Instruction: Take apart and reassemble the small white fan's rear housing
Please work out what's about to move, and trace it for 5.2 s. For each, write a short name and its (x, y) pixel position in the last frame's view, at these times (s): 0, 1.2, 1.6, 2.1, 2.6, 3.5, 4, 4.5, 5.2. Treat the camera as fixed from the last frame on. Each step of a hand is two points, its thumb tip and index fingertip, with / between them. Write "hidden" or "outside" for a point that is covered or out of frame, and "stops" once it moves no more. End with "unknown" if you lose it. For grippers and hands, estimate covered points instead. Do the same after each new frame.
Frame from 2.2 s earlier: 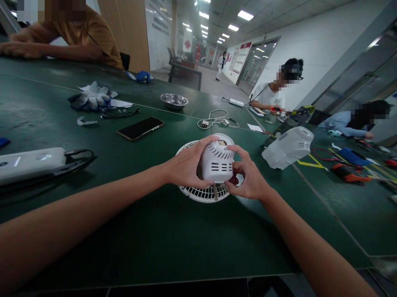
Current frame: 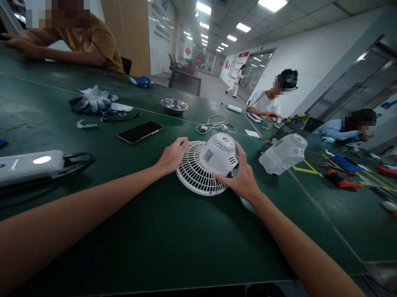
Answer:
white round fan grille with motor: (202, 168) (207, 159) stops
white vented motor cover: (220, 154) (254, 156) (255, 157) (255, 157) hidden hidden hidden hidden hidden
stack of white motor covers: (283, 153) (283, 153) (289, 152) (307, 138) (285, 144) (291, 149) (290, 150) (286, 153) (286, 153)
white vented motor cover: hidden hidden hidden hidden hidden (302, 142) (303, 143) (276, 147) (238, 154)
left hand: (188, 140)/(188, 139) (193, 149)/(191, 150) stops
right hand: (216, 175)/(234, 140) (254, 158)/(262, 148) (274, 158)/(300, 156) (280, 146)/(306, 148) (271, 151)/(291, 149) (289, 150)/(310, 148) (290, 150)/(312, 148) unknown

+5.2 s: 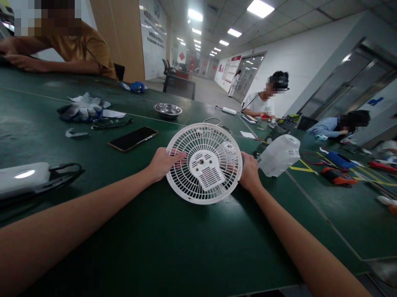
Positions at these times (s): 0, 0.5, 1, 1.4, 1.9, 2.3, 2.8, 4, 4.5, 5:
white round fan grille with motor: (204, 163) (205, 162) (198, 173) (196, 176) (196, 176) (195, 177) (195, 182) (198, 182) (199, 182) (198, 179)
white vented motor cover: (233, 157) (230, 152) (230, 152) (230, 152) (229, 153) (219, 153) (213, 163) (209, 166) (209, 168) (214, 163)
left hand: (186, 155)/(185, 156) (184, 149)/(183, 154) (174, 138)/(184, 152) (184, 152)/(185, 155) (184, 152)/(186, 150) (184, 151)/(185, 149) (203, 175)/(204, 154) (199, 193)/(207, 139) (201, 191)/(210, 148) (204, 176)/(206, 144)
right hand: (228, 163)/(237, 155) (221, 168)/(214, 165) unknown

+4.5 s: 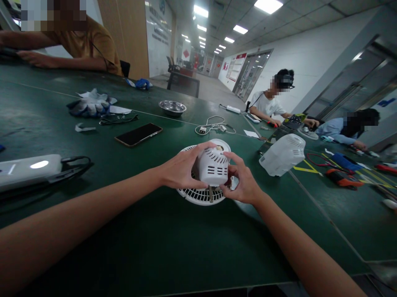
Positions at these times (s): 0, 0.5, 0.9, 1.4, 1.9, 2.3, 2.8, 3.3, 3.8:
white round fan grille with motor: (203, 178) (203, 175) (203, 172) (218, 158) (216, 161) (210, 158) stops
stack of white motor covers: (282, 155) (282, 155) (282, 155) (282, 155) (282, 155) (282, 155) (283, 152) (288, 138) (287, 150)
white vented motor cover: (214, 164) (219, 160) (222, 156) (230, 159) (241, 152) (254, 157) (255, 160) (255, 160) hidden
left hand: (205, 187)/(215, 145) (208, 173)/(212, 141) (188, 144)/(191, 145) (197, 152)/(198, 150) (196, 156)/(193, 158) (192, 154)/(190, 155) stops
right hand: (219, 186)/(222, 153) (220, 176)/(230, 147) (220, 176)/(234, 143) (241, 158)/(229, 158) (240, 156)/(246, 146) (254, 157)/(263, 148) (267, 159)/(288, 158) (269, 148)/(288, 146) (280, 153)/(297, 154)

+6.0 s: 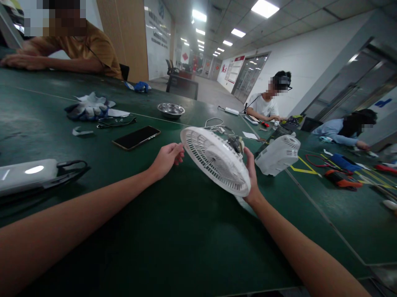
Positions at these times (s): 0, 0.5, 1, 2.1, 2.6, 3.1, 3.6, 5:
white round fan grille with motor: (216, 161) (197, 173) (197, 173) (194, 186) (193, 187) (193, 186) (199, 182) (199, 181)
white vented motor cover: hidden (231, 152) (235, 150) (214, 164) (213, 165) (213, 166) (210, 166) (208, 168)
left hand: (183, 144)/(185, 153) (186, 152)/(190, 154) (187, 151)/(190, 152) (203, 177)/(199, 163) (204, 179)/(200, 164) (202, 178)/(198, 161) (203, 190)/(209, 138) (200, 195)/(209, 150)
right hand: (233, 164)/(239, 147) (225, 169)/(233, 148) (244, 152)/(240, 149) (219, 180)/(225, 147) (213, 184)/(224, 145) (211, 183)/(224, 144) (216, 189)/(222, 151) (214, 192)/(216, 155)

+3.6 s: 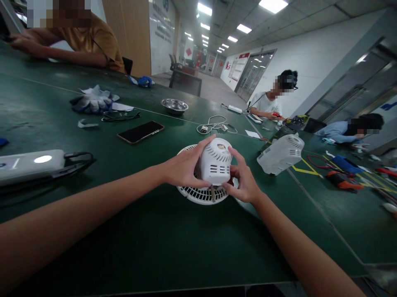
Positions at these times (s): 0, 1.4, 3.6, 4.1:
white round fan grille with motor: (203, 177) (204, 177) (206, 159) (207, 159)
white vented motor cover: (216, 162) (214, 164) (254, 157) (255, 159)
left hand: (207, 185)/(215, 135) (205, 190)/(214, 146) (192, 151)/(190, 151) (191, 151)/(189, 152)
right hand: (220, 185)/(227, 148) (218, 188)/(221, 151) (249, 161)/(258, 149) unknown

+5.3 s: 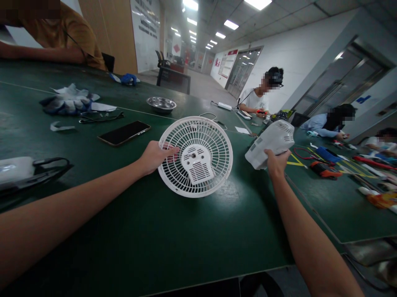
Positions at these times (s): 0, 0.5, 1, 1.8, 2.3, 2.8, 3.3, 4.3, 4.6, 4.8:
white round fan grille with motor: (195, 157) (196, 157) (196, 157) (196, 157) (197, 157) (203, 150) (188, 167) (187, 170) (186, 172) (185, 179)
white vented motor cover: hidden (282, 136) (283, 136) (235, 142) (227, 151) (225, 146) (225, 146) (211, 144) (204, 153) (204, 158)
left hand: (179, 150)/(178, 151) (179, 150)/(177, 151) (180, 150)/(177, 151) (179, 150)/(177, 151) (178, 148)/(177, 149) (178, 143)/(179, 145) (170, 134)/(178, 146) (178, 145)/(180, 143) (188, 150)/(193, 140) (193, 171)/(196, 150)
right hand: (266, 149)/(281, 147) (272, 144)/(286, 142) (275, 144)/(290, 142) (230, 152)/(241, 147) (225, 154)/(227, 148) (221, 157)/(210, 156) (208, 170)/(211, 159) (222, 155)/(229, 138) (208, 168)/(218, 140) (209, 173)/(216, 142)

